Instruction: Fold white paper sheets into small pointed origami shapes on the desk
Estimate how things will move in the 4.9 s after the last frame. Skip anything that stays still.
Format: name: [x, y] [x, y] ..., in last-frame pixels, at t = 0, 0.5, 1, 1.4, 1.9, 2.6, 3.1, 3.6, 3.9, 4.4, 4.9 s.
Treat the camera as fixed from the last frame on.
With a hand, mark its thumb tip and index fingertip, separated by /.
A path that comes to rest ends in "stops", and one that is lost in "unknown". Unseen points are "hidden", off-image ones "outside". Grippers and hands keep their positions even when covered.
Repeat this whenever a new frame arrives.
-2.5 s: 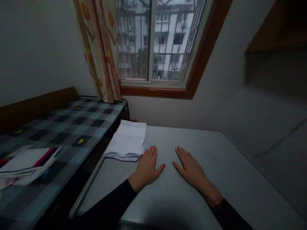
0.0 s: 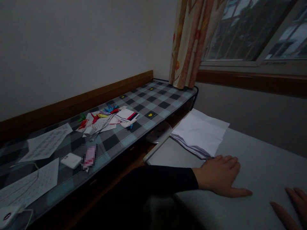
white paper sheet: [201, 132] [201, 132] [201, 132] [201, 132] [201, 132] [201, 131] [205, 132] [213, 133] [265, 174] [262, 185] [265, 186]
left hand: [246, 191]/[240, 164] [254, 197]/[240, 164] [244, 191]/[237, 164] [243, 191]/[236, 164] [249, 200]/[251, 181] [199, 152]/[198, 142] [199, 149]/[199, 149] [223, 153]/[226, 151] [281, 223]/[274, 210] [240, 182]/[246, 166] [227, 185]/[239, 173]

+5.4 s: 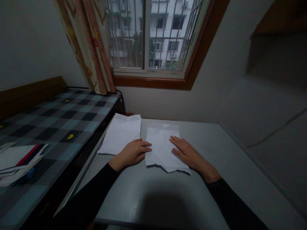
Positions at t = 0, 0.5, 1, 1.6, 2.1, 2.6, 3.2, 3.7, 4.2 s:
white paper sheet: [164, 149] [163, 141] [162, 139] [170, 131] [165, 153] [162, 157] [161, 157] [161, 157] [161, 153]
left hand: [147, 154]/[153, 152] [146, 146]/[147, 146] [145, 145]/[146, 145] [150, 145]/[148, 147] [150, 148]/[140, 153] [152, 157]/[153, 148] [138, 156]/[146, 150] [141, 161]/[149, 152] [143, 153]/[148, 152]
right hand: [172, 150]/[168, 140] [188, 144]/[173, 141] [177, 148]/[175, 143] [187, 137]/[185, 138] [174, 143]/[182, 129] [173, 147]/[172, 138] [168, 153]/[163, 142] [168, 153]/[163, 142] [175, 149]/[167, 145]

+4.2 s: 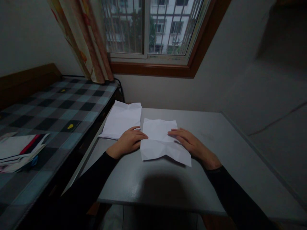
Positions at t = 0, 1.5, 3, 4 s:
white paper sheet: [162, 141] [162, 133] [161, 135] [160, 136]
left hand: [144, 141]/[149, 141] [146, 133]/[141, 134] [151, 142]/[155, 134] [150, 143]/[155, 136]
right hand: [177, 138]/[168, 134] [176, 134]/[182, 137] [166, 141]/[168, 128] [165, 142]/[165, 129]

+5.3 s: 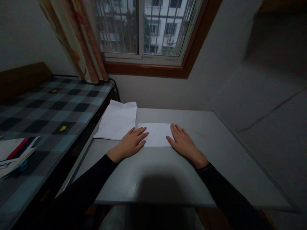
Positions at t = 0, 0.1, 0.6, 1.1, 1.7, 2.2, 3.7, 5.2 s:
right hand: [167, 137]/[170, 125] [168, 137]/[171, 124] [158, 139]/[157, 127] [158, 139]/[157, 127] [156, 139]/[156, 127] [160, 139]/[162, 126] [163, 139]/[163, 127] [164, 137]/[166, 126]

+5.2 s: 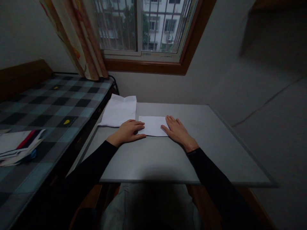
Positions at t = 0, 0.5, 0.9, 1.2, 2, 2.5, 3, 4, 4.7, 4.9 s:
white paper sheet: [154, 126] [154, 125] [154, 125] [155, 125] [157, 127] [154, 127] [156, 132] [154, 133] [151, 134] [150, 134]
left hand: [146, 137]/[146, 129] [142, 131]/[144, 130] [142, 131]/[144, 130] [134, 129]/[143, 128] [144, 130]/[146, 128] [148, 133]/[147, 127] [145, 135]/[150, 131] stops
right hand: [162, 126]/[165, 118] [164, 131]/[161, 130] [164, 130]/[161, 130] [165, 133]/[161, 130] [161, 131]/[164, 124] [158, 134]/[160, 137] [161, 128]/[161, 123] [161, 127]/[163, 116] [161, 132]/[151, 127] [155, 139]/[150, 127]

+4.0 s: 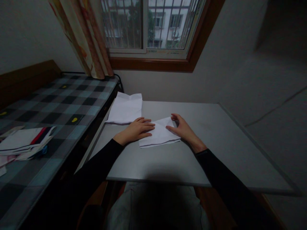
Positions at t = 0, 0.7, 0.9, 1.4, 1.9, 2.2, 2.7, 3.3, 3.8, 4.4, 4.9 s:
left hand: [151, 135]/[156, 130] [151, 134]/[151, 130] [151, 134]/[152, 129] [151, 133]/[153, 129] [150, 133]/[152, 128] [150, 131]/[147, 114] [149, 131]/[155, 128] [155, 146]/[158, 126] [153, 143]/[155, 125] [151, 134]/[153, 132] [152, 135]/[155, 126]
right hand: [167, 126]/[170, 115] [167, 131]/[157, 126] [161, 138]/[156, 126] [154, 135]/[154, 122] [166, 146]/[163, 130] [168, 139]/[163, 131] [169, 139]/[163, 130] [162, 131]/[155, 121] [158, 142]/[155, 125] [168, 133]/[164, 131] [166, 134]/[163, 124]

